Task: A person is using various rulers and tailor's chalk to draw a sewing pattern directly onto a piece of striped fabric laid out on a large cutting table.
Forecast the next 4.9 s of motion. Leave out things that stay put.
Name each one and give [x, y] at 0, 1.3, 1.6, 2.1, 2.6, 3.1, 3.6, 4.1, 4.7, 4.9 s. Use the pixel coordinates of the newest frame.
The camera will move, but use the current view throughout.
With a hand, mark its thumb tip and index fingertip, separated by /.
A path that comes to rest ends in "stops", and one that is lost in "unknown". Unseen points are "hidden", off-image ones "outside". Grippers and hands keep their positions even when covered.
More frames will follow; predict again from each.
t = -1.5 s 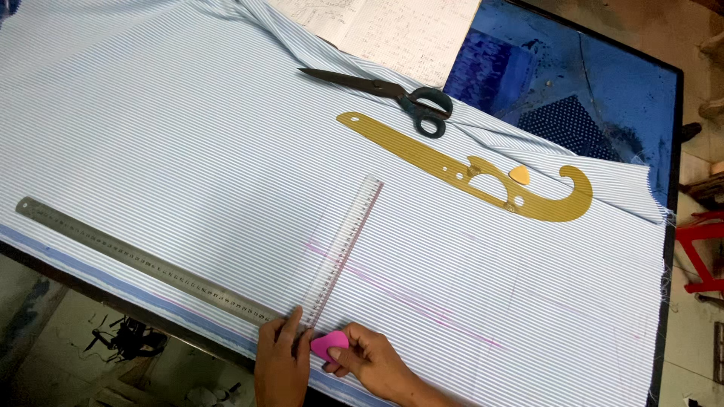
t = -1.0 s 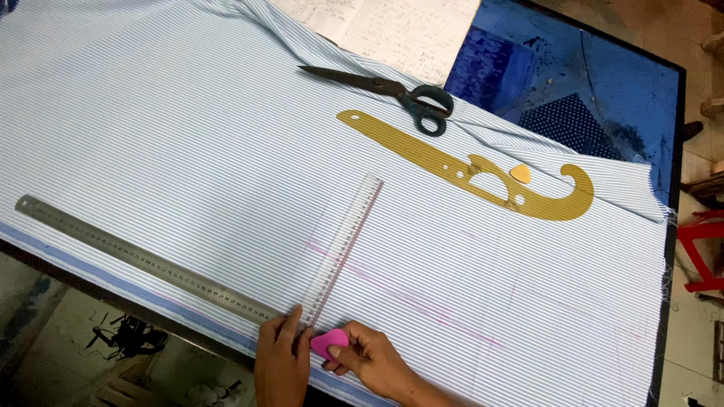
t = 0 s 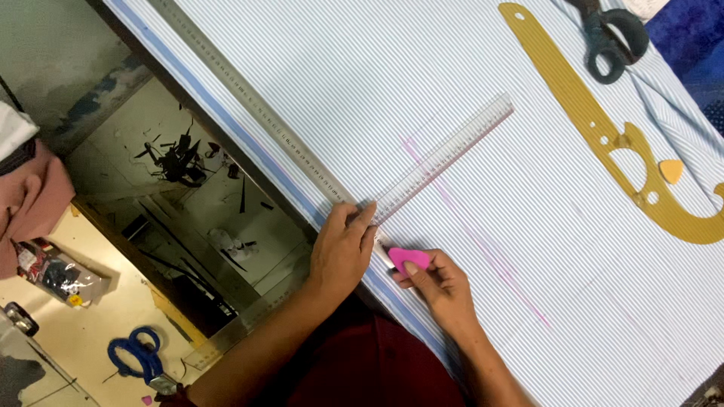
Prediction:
right hand: [408, 269]/[402, 259] [392, 271]/[392, 271] stops

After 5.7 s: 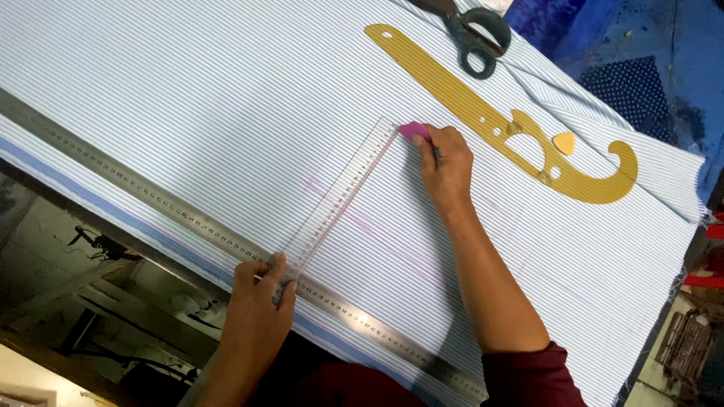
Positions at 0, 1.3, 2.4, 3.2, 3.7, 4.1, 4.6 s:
clear plastic straight ruler: [297, 256] [305, 247] [295, 240] [337, 98] [360, 99] [359, 101] [354, 127]
pink tailor's chalk: [414, 132] [449, 178] [422, 125] [481, 124] [421, 117] [409, 113] [520, 216]
left hand: [293, 289]/[277, 254] [296, 270]/[287, 246] [287, 265]/[275, 241] [342, 96]/[323, 90] [355, 85]/[339, 88] [354, 88]/[346, 94] [346, 110]/[336, 113]
right hand: [418, 137]/[416, 130] [450, 183]/[450, 175] [424, 130]/[418, 122] [477, 130]/[483, 126] [423, 122]/[425, 118] [410, 118]/[412, 112] [520, 220]/[522, 219]

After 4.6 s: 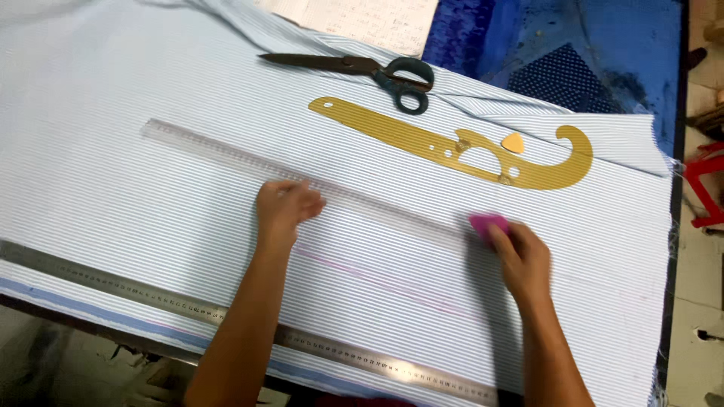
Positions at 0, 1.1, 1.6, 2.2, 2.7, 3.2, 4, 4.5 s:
clear plastic straight ruler: [320, 191] [387, 323] [363, 255] [466, 352] [510, 373] [507, 368] [494, 362] [465, 373]
pink tailor's chalk: [489, 225] [508, 391] [456, 389] [584, 346] [546, 298] [542, 290] [542, 226] [595, 319]
left hand: [308, 180]/[302, 184] [340, 288]/[337, 289] [358, 252]/[354, 248] [462, 371]/[448, 341] [496, 390]/[477, 366] [495, 383]/[469, 360] [494, 385]/[465, 361] [467, 398]/[444, 371]
right hand: [489, 229]/[493, 227] [518, 399]/[497, 384] [463, 395]/[448, 371] [591, 351]/[586, 350] [553, 304]/[538, 287] [547, 293]/[537, 272] [549, 228]/[543, 221] [609, 326]/[591, 314]

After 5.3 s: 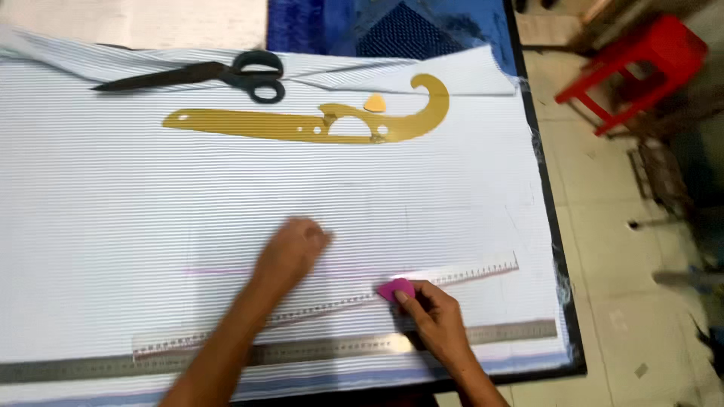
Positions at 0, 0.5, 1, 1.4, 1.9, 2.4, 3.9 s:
clear plastic straight ruler: [330, 304] [334, 288] stops
pink tailor's chalk: [396, 291] [382, 295] [349, 229] [355, 185] [352, 182] [377, 180] [361, 181]
yellow French curve ruler: [310, 127] [305, 126] [305, 155] [301, 159] [301, 157] [301, 159] [290, 159]
left hand: [330, 233]/[321, 245] [306, 144]/[307, 118] [293, 174]/[299, 157] [287, 179]/[295, 166] [288, 177]/[294, 165] [286, 175]/[293, 164] [274, 178]/[281, 166]
right hand: [401, 293]/[396, 291] [382, 301]/[382, 291] [345, 231]/[348, 227] [348, 182]/[358, 177] [348, 182]/[357, 178] [370, 178]/[375, 175] [358, 179]/[368, 170]

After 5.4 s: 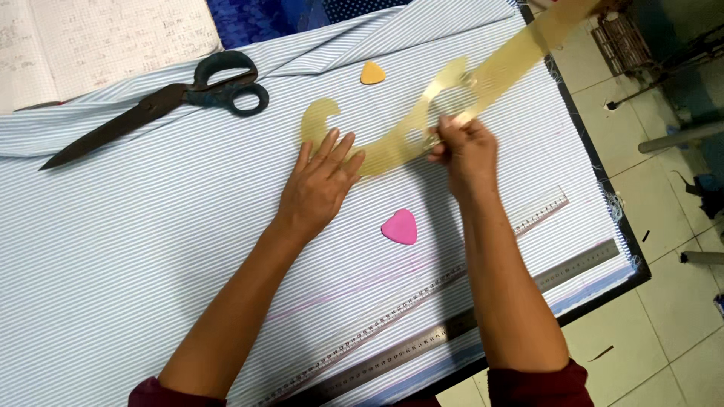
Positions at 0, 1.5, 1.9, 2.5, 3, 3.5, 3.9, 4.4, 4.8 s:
yellow French curve ruler: [486, 81] [456, 97] stops
left hand: [359, 177]/[363, 154] [351, 183]/[364, 171] [352, 182]/[363, 172] [372, 206]/[362, 170] [369, 205]/[357, 170] [369, 205]/[357, 170] [377, 201]/[356, 170] [385, 204]/[368, 164] [383, 203]/[367, 165]
right hand: [443, 117]/[448, 122] [352, 189]/[383, 161] [352, 190]/[381, 162] [430, 151]/[437, 120] [431, 150]/[435, 123] [433, 149]/[435, 123] [435, 148]/[445, 118] [441, 152]/[463, 111] [437, 154]/[444, 118]

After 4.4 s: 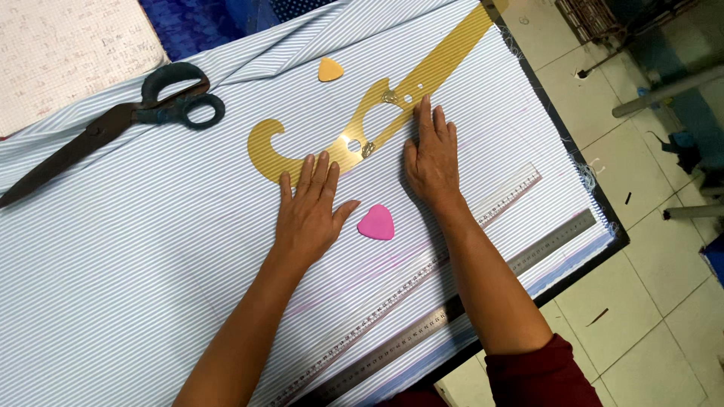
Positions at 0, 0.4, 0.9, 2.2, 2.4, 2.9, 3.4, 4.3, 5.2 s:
pink tailor's chalk: [377, 223] [377, 223] [377, 223] [377, 223] [377, 223] [377, 223] [377, 223] [373, 226] [403, 113]
left hand: [357, 203]/[335, 165] [355, 202]/[335, 165] [351, 198]/[336, 166] [321, 183]/[335, 170] [322, 184]/[335, 170] [322, 182]/[335, 170] [360, 148]/[343, 158] [347, 165]/[372, 156] [352, 160]/[336, 163]
right hand: [410, 143]/[426, 99] [406, 145]/[408, 109] [406, 143]/[401, 115] [408, 141]/[402, 114] [407, 141]/[401, 114] [408, 141]/[402, 115] [421, 136]/[418, 108] [368, 233]/[388, 216] [410, 114]/[416, 112]

